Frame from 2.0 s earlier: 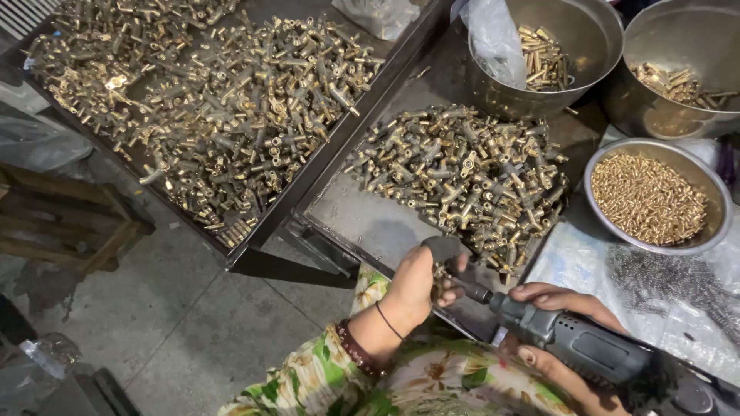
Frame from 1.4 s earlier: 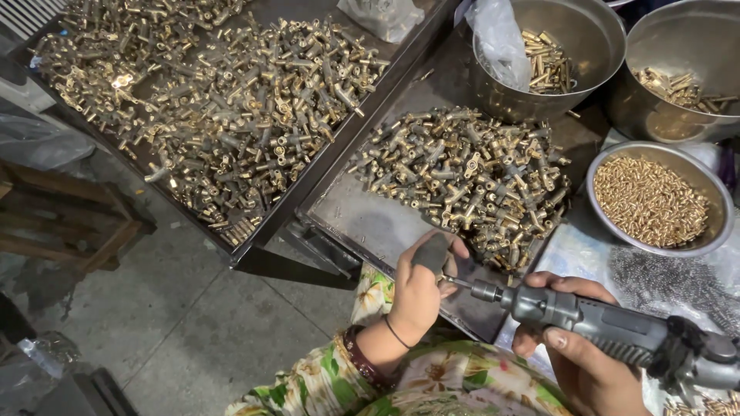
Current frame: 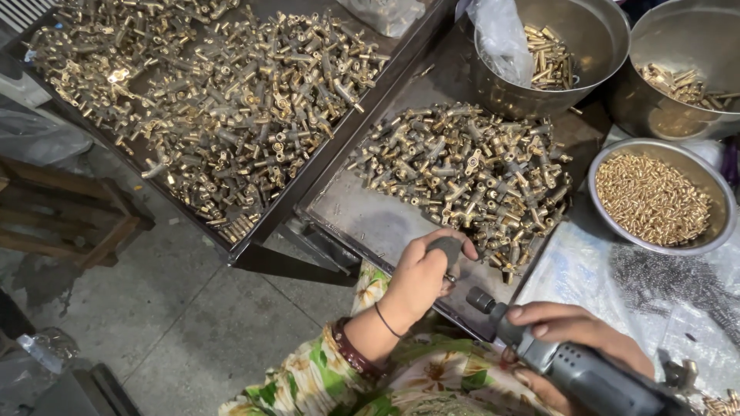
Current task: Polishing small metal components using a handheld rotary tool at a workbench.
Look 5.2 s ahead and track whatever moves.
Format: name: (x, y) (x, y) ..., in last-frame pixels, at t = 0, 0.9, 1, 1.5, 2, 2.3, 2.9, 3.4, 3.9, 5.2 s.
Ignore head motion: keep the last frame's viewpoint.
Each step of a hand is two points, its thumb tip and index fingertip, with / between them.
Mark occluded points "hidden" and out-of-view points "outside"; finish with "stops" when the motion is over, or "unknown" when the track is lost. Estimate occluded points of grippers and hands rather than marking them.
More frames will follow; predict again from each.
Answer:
handheld rotary tool: (590, 379) (507, 343) (507, 339) (567, 336) (591, 312) (574, 325) (605, 362) (581, 384) (575, 389) (575, 330)
brass valve fitting: (449, 277) (460, 287) (459, 281) (493, 305) (477, 290) (468, 283) (454, 270) (460, 279) (459, 276) (482, 277)
left hand: (444, 254)/(468, 253) (471, 267)/(483, 285) (470, 263)/(483, 282) (534, 353)/(554, 292) (592, 364)/(570, 270) (546, 313)/(561, 286) (459, 232)/(479, 264) (472, 253)/(484, 276) (468, 252)/(482, 276) (518, 314)/(538, 278)
right hand: (524, 369)/(536, 336) outside/(496, 372) (543, 412)/(502, 366) (514, 342)/(523, 309) (529, 332)/(527, 280) (523, 343)/(527, 296) (535, 357)/(554, 318) (542, 380)/(537, 348) (566, 377)/(538, 363) (516, 338)/(523, 294)

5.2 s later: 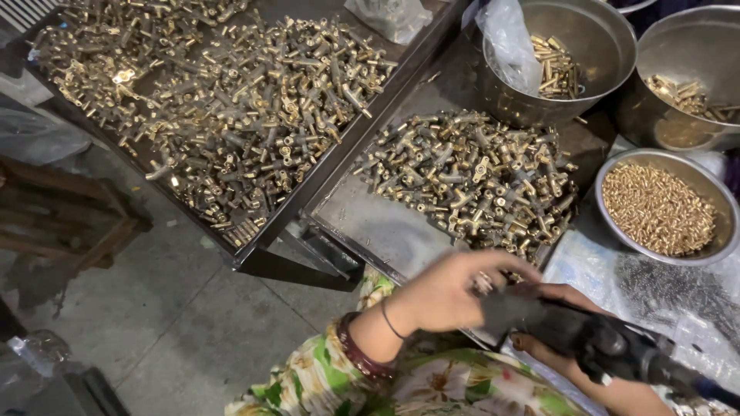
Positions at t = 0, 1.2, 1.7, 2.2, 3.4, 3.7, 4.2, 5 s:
handheld rotary tool: (578, 335) (604, 358) (598, 369) (601, 366) (602, 353) (601, 358) (578, 376) (575, 376)
brass valve fitting: (486, 281) (453, 277) (453, 280) (452, 292) hidden hidden hidden hidden
brass valve fitting: hidden hidden hidden hidden (453, 280) (453, 272) (455, 272) (424, 242)
left hand: (522, 317)/(541, 283) (458, 244)/(478, 268) (462, 246)/(490, 267) (465, 264)/(487, 280) (462, 245)/(466, 267) (460, 243)/(468, 272) (454, 241)/(468, 261) (416, 221)/(433, 227)
right hand: (518, 343)/(525, 298) (539, 353)/(550, 312) (540, 364)/(556, 325) (542, 369)/(548, 321) (536, 356)/(547, 312) (541, 358)/(550, 314) (521, 366)/(535, 334) (511, 365)/(528, 329)

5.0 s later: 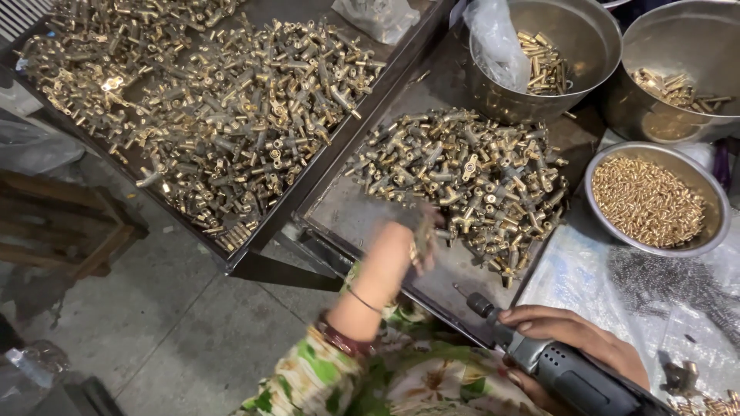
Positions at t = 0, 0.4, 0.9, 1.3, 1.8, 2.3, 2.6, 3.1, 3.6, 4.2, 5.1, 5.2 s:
handheld rotary tool: (572, 374) (561, 370) (583, 356) (593, 361) (605, 346) (611, 346) (605, 341) (571, 353) (569, 350) (587, 350) (597, 369) (600, 364)
brass valve fitting: (444, 233) (447, 234) (417, 261) (444, 272) (446, 271) (451, 277) hidden hidden hidden hidden hidden hidden
brass valve fitting: hidden hidden hidden hidden hidden hidden hidden (413, 206) (434, 251) (444, 275) (446, 285) (446, 289)
left hand: (411, 222)/(429, 227) (435, 252)/(444, 217) (432, 238)/(433, 242) (452, 242)/(464, 272) (446, 231)/(469, 261) (448, 252)/(467, 256) (395, 232)/(414, 223) (420, 229)/(424, 214) (418, 265)/(433, 248) (449, 244)/(459, 264) (457, 256)/(472, 269) (457, 259)/(473, 271)
right hand: (508, 365)/(524, 328) (503, 366)/(516, 327) (525, 353)/(535, 314) (526, 360)/(539, 317) (547, 361)/(556, 309) (550, 359)/(557, 306) (544, 351)/(554, 304) (510, 357)/(522, 315) (512, 354)/(522, 313) (529, 353)/(537, 309) (533, 370)/(543, 327) (535, 370)/(543, 326)

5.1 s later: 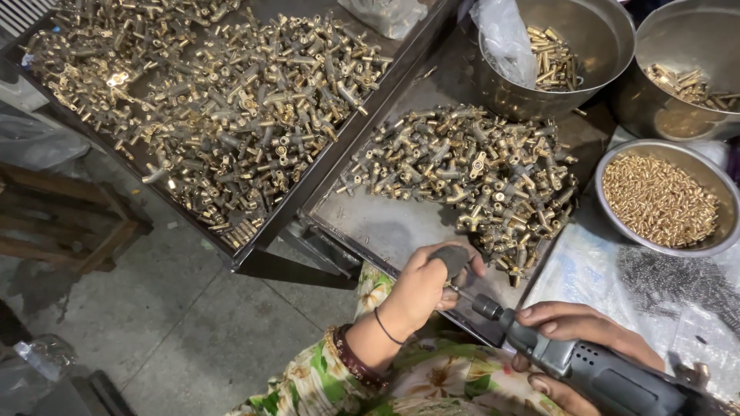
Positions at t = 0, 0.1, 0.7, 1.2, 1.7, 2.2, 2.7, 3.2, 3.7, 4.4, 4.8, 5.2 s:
handheld rotary tool: (601, 371) (604, 366) (547, 351) (545, 349) (552, 334) (548, 339) (556, 336) (578, 352) (597, 333) (589, 336) stops
brass valve fitting: hidden hidden hidden (364, 206) (373, 230) (377, 236) (374, 209) (435, 277) (434, 281) hidden hidden hidden
brass valve fitting: hidden hidden hidden hidden (397, 238) (397, 238) (397, 238) (397, 238) (397, 238) (397, 238) (413, 231) (432, 273)
left hand: (459, 256)/(475, 270) (459, 259)/(475, 272) (357, 203)/(350, 180) (341, 134)/(336, 114) (361, 227)/(367, 199) (362, 236)/(385, 222) (395, 232)/(401, 220) (438, 247)/(452, 276) (436, 243)/(461, 265) (392, 209)/(394, 175) (416, 233)/(423, 226) (440, 239)/(448, 262)
right hand: (535, 371)/(546, 328) (537, 372)/(546, 327) (505, 345)/(506, 306) (509, 353)/(506, 308) (511, 348)/(511, 305) (508, 343)/(509, 299) (509, 338)/(513, 298) (521, 357)/(529, 314) (541, 360)/(546, 299) (542, 355)/(544, 301) (542, 350)/(549, 300) (535, 345)/(542, 297)

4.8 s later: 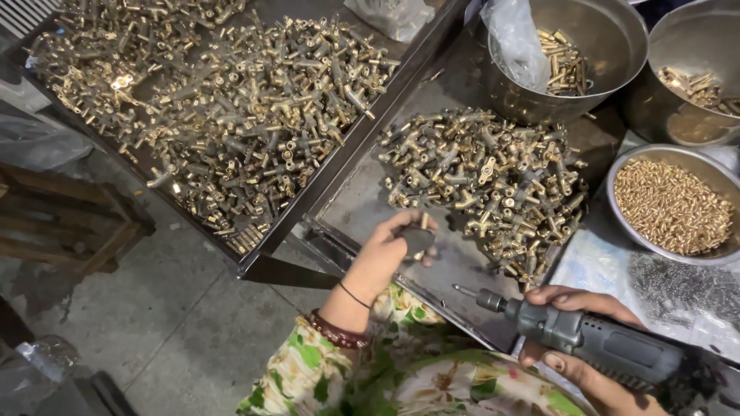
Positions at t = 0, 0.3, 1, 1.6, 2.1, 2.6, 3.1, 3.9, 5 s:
handheld rotary tool: (607, 343) (606, 340) (616, 312) (609, 303) (601, 315) (594, 320) (599, 332) (602, 352) (589, 352)
brass valve fitting: (422, 235) (442, 278) (445, 288) (456, 297) (339, 152) hidden hidden hidden hidden
brass valve fitting: hidden hidden hidden hidden hidden hidden (428, 266) (446, 277) hidden
left hand: (424, 236)/(431, 229) (448, 242)/(457, 265) (439, 252)/(469, 262) (457, 287)/(472, 269) (292, 146)/(329, 120) (405, 226)/(397, 189) (437, 235)/(442, 236) (447, 251)/(464, 267) (377, 238)/(398, 230)
right hand: (555, 357)/(562, 306) (549, 352)/(555, 302) (577, 326)/(558, 281) (576, 303)/(547, 276) (556, 323)/(541, 282) (545, 335)/(535, 287) (546, 346)/(550, 294) (538, 364)/(545, 314) (571, 340)/(580, 292)

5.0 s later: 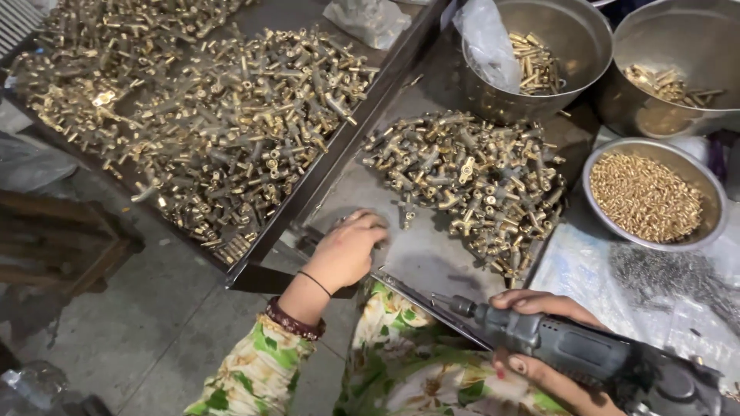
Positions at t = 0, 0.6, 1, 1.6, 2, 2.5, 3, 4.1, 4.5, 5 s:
handheld rotary tool: (572, 348) (586, 344) (586, 347) (600, 317) (591, 322) (554, 358) (588, 347) (608, 358) (602, 389) (599, 389)
brass valve fitting: (377, 235) (427, 274) (430, 278) (434, 292) (348, 205) hidden hidden hidden hidden hidden
brass valve fitting: (407, 214) (407, 214) (407, 214) (407, 214) (407, 214) (406, 214) (426, 285) (446, 278) (450, 281) (452, 292)
left hand: (364, 249)/(385, 239) (430, 246)/(436, 254) (428, 246)/(442, 272) (425, 258)/(451, 268) (293, 184)/(340, 176) (411, 234)/(397, 208) (431, 257)/(443, 257) (453, 248)/(464, 272) (459, 249)/(472, 280) (467, 262)/(481, 289)
right hand: (555, 337)/(560, 290) (521, 355)/(529, 307) (524, 360)/(530, 310) (552, 331)/(540, 283) (545, 340)/(539, 290) (492, 373)/(493, 323) (518, 353)/(525, 305) (547, 370)/(557, 319) (537, 385)/(551, 345) (537, 387)/(547, 348)

